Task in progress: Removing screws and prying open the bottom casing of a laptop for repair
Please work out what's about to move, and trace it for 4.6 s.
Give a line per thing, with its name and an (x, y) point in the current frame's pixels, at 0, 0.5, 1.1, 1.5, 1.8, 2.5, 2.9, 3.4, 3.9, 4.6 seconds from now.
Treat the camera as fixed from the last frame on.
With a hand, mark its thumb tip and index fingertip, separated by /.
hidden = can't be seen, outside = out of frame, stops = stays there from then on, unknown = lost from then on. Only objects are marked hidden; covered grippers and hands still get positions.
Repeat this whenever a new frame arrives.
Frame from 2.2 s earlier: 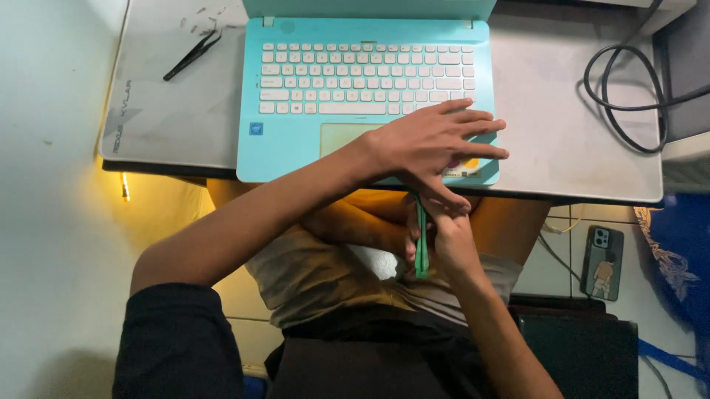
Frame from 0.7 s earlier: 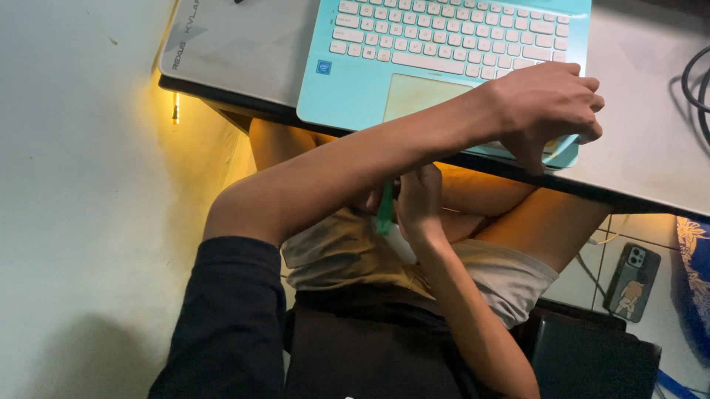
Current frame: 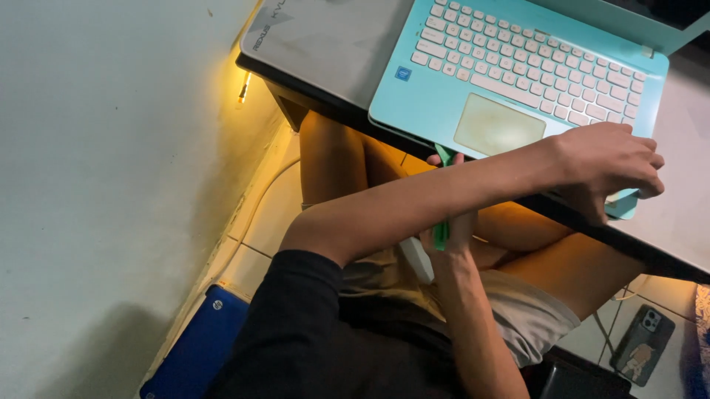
green plastic pry tool: (443, 191) (399, 184) (384, 196) (384, 195) (343, 189) (323, 166) (333, 152) (341, 117) (348, 53) (355, 43)
left hand: (601, 212)/(632, 190) (610, 232)/(613, 192) (407, 201)/(382, 154) (389, 187)/(385, 152) (340, 186)/(344, 158) (334, 150)/(338, 159) (344, 151)/(314, 133) (357, 115)/(330, 107) (366, 54)/(337, 47) (367, 46)/(349, 32)
right hand: (434, 169)/(411, 172) (425, 146)/(401, 143) (409, 158)/(388, 169) (413, 163)/(395, 186) (367, 164)/(351, 180) (412, 184)/(408, 166) (414, 155)/(410, 101) (418, 150)/(411, 103) stops

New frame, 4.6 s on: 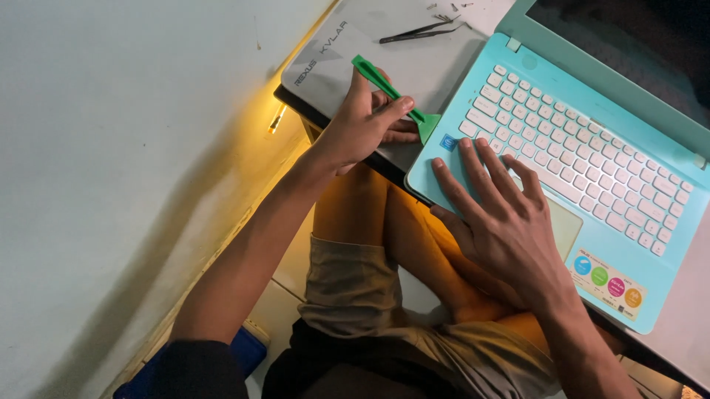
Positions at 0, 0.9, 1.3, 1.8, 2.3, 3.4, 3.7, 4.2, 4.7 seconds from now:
green plastic pry tool: (395, 96) (400, 94) (404, 83) (399, 87) (401, 84) (440, 21) (439, 25) (430, 39) (422, 50)
left hand: (407, 103)/(391, 84) (414, 103)/(396, 77) (416, 92)/(396, 71) (409, 95)/(394, 80) (414, 91)/(395, 80) (456, 28)/(433, 13) (453, 31)/(434, 15) (441, 45)/(427, 38) (434, 58)/(414, 41)
right hand: (436, 210)/(437, 164) (434, 220)/(435, 170) (435, 220)/(432, 176) (441, 216)/(439, 171) (442, 219)/(439, 169) (451, 215)/(434, 175) (451, 218)/(434, 178) (452, 215)/(437, 174) (458, 217)/(438, 175)

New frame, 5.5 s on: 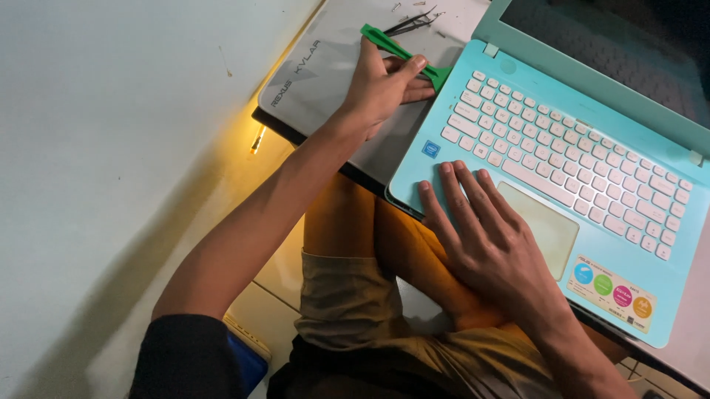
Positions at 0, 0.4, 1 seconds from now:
green plastic pry tool: (406, 55) (420, 31) (362, 73)
left hand: (420, 61)/(399, 51) (440, 38)/(420, 25) (361, 84)/(356, 63)

